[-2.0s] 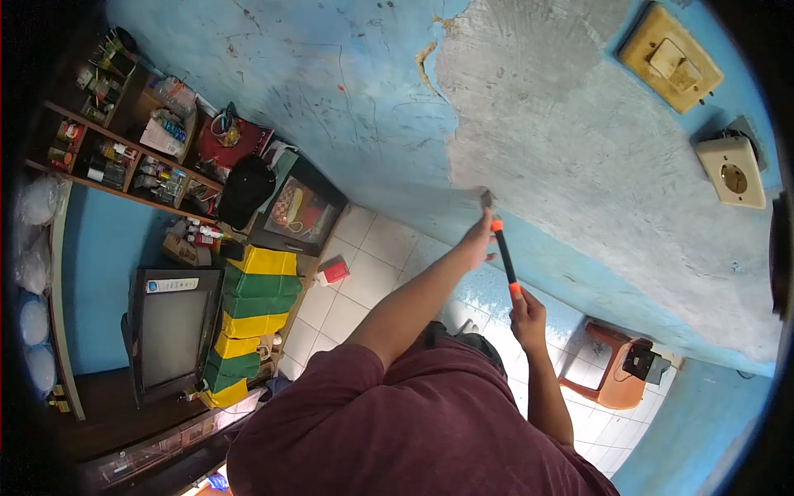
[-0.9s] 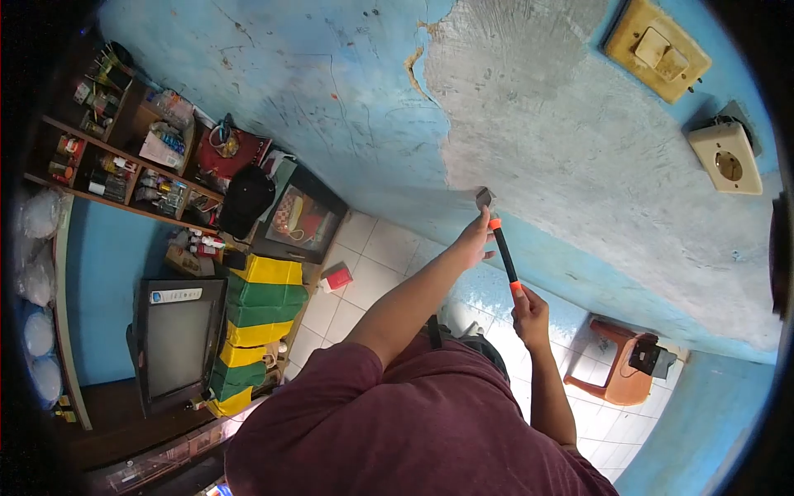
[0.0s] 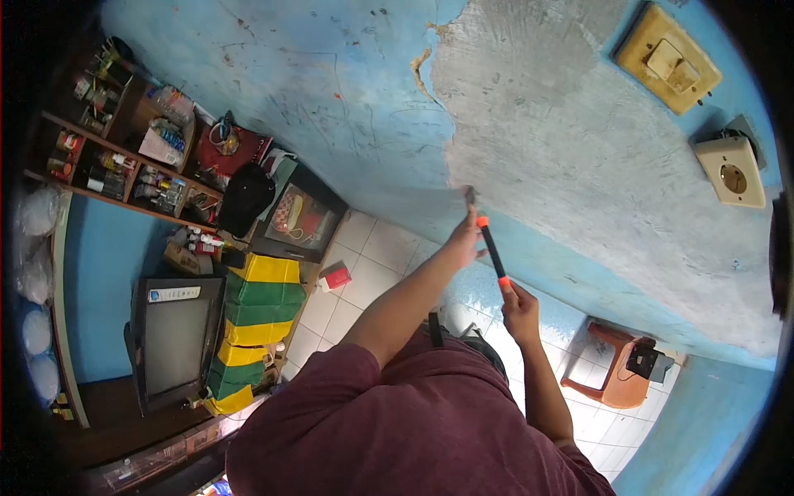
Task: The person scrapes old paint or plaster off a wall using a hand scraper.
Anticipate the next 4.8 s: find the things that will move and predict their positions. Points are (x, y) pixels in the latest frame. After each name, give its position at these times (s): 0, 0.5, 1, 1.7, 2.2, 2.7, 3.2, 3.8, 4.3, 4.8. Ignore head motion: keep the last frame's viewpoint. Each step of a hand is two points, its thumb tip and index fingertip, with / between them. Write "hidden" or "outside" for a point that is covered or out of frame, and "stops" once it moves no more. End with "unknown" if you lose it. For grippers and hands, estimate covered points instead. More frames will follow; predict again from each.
black and orange hand scraper: (491, 248) (505, 257) (507, 260) (509, 260) (504, 259) (501, 258) (493, 250) (486, 247) (499, 254) (490, 251)
left hand: (475, 207)/(492, 220) (486, 215)/(500, 228) (495, 219)/(505, 231) (494, 218)/(504, 231) (490, 217)/(501, 229) (483, 214)/(494, 225) (476, 210)/(490, 222) (467, 208)/(482, 219) (479, 210)/(490, 224) (478, 210)/(488, 223)

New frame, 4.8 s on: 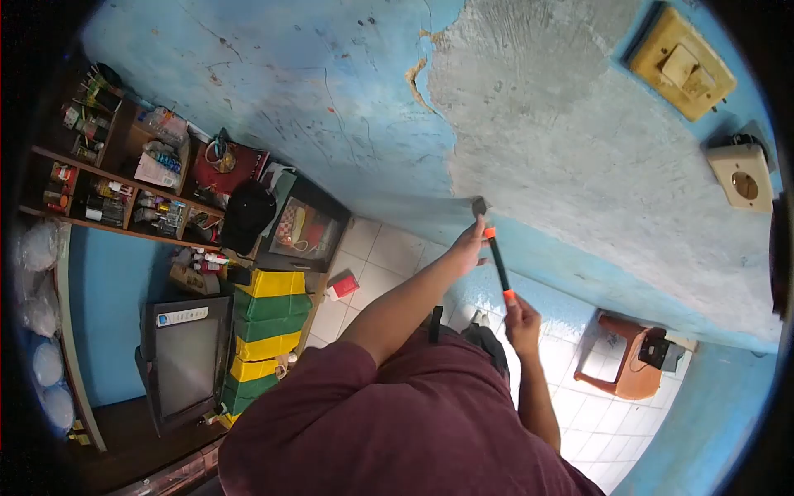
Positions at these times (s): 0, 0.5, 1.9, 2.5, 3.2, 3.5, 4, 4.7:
black and orange hand scraper: (498, 258) (500, 260) (506, 288) (567, 322) (574, 286) stops
left hand: (483, 217)/(494, 228) (486, 215)/(497, 229) (484, 243)/(498, 257) (553, 280)/(562, 286) (561, 247)/(569, 255) stops
right hand: (510, 301)/(504, 296) (511, 302)/(506, 298) (519, 332)/(516, 324) (579, 362)/(570, 357) (587, 324)/(577, 324) stops

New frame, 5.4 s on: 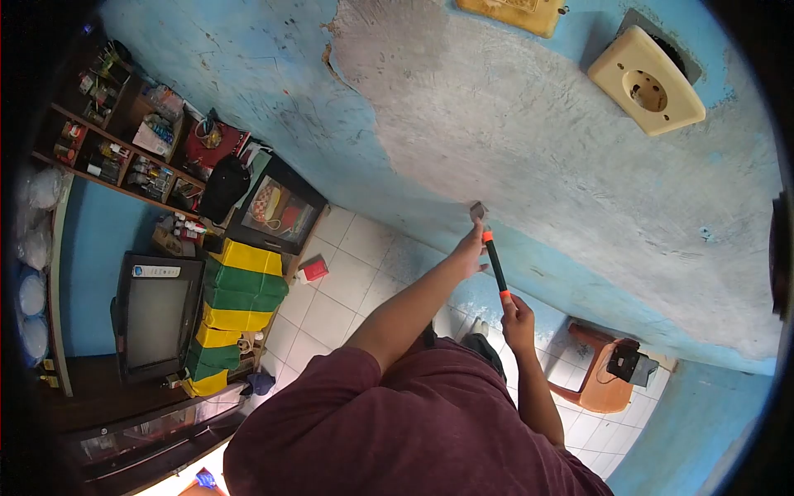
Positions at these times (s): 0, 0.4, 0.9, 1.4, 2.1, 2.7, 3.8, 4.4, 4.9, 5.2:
black and orange hand scraper: (495, 259) (500, 267) (491, 261) (493, 263) (483, 257) (486, 256) (471, 251) (452, 243) stops
left hand: (481, 220)/(493, 233) (489, 225)/(500, 239) (480, 219)/(491, 234) (478, 219)/(486, 231) (469, 214)/(479, 227) (465, 211)/(477, 224) (455, 208)/(466, 223) (437, 201)/(451, 216) stops
right hand: (509, 301)/(505, 300) (509, 306)/(504, 306) (502, 302)/(496, 301) (498, 301)/(494, 301) (490, 297)/(485, 296) (495, 293)/(492, 293) (478, 288)/(475, 291) (460, 280)/(459, 282) (457, 279)/(454, 284) (451, 280)/(452, 283)

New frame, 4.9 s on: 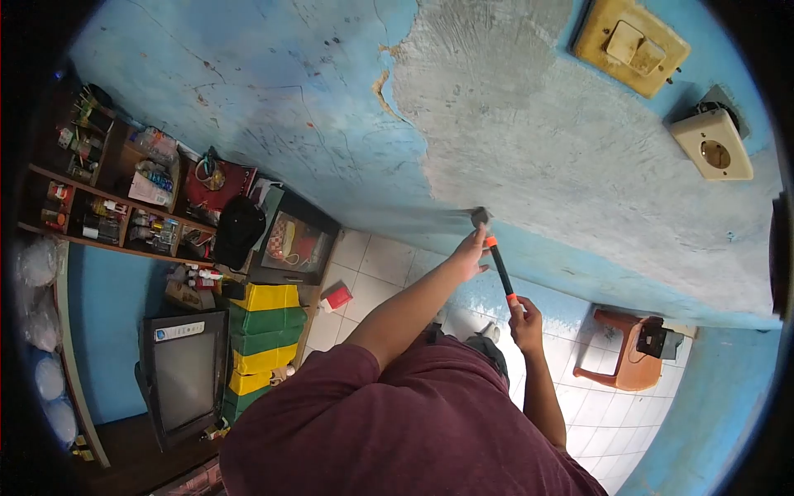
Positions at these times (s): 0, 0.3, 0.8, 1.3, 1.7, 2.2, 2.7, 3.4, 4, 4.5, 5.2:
black and orange hand scraper: (500, 264) (499, 267) (481, 259) (494, 264) (488, 263) (495, 265) (490, 263) (489, 261) (474, 253) (483, 257) (487, 231)
left hand: (481, 223)/(490, 234) (476, 224)/(487, 235) (463, 218)/(476, 229) (473, 221)/(484, 233) (473, 221)/(482, 233) (478, 223)/(487, 234) (471, 219)/(480, 230) (467, 217)/(476, 232) (451, 214)/(464, 224) (464, 211)/(475, 224) (462, 180)/(473, 178)
right hand: (512, 301)/(508, 304) (508, 302)/(506, 304) (497, 295)/(496, 297) (506, 300)/(503, 304) (499, 301)/(499, 304) (503, 303)/(500, 305) (503, 299)/(502, 302) (501, 295)/(501, 298) (493, 289)/(493, 293) (495, 300)/(494, 298) (507, 292)/(498, 280)

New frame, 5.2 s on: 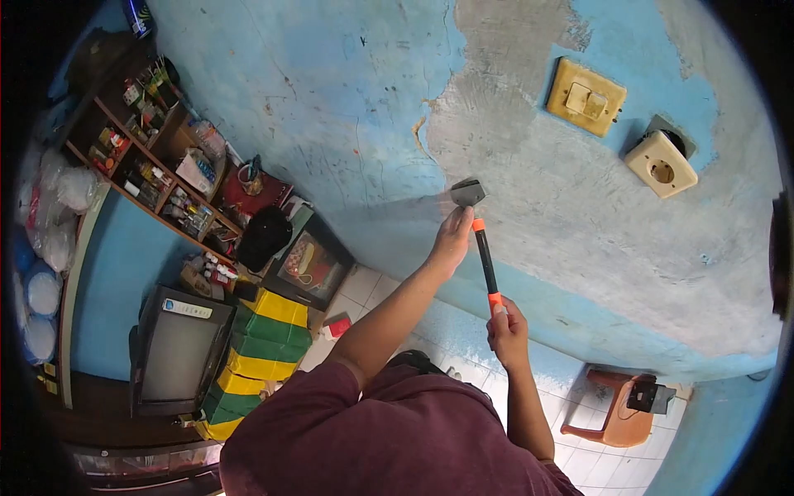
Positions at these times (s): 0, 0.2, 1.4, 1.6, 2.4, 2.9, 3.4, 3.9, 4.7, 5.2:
black and orange hand scraper: (485, 253) (481, 250) (463, 256) (464, 256) (472, 253) (475, 245) (477, 249) (479, 252) (472, 251) (470, 250)
left hand: (469, 209)/(479, 211) (465, 205)/(474, 212) (461, 211)/(462, 222) (462, 212)/(466, 218) (463, 208)/(471, 217) (460, 198)/(469, 213) (463, 201)/(473, 212) (466, 204)/(476, 218) (461, 204)/(471, 216) (459, 202)/(469, 213)
right hand: (498, 306)/(491, 297) (492, 302)/(484, 297) (460, 303)/(449, 299) (463, 302)/(452, 300) (476, 299)/(467, 297) (484, 296)/(477, 292) (485, 299)/(478, 294) (482, 303)/(478, 297) (475, 302)/(469, 298) (474, 302)/(466, 299)

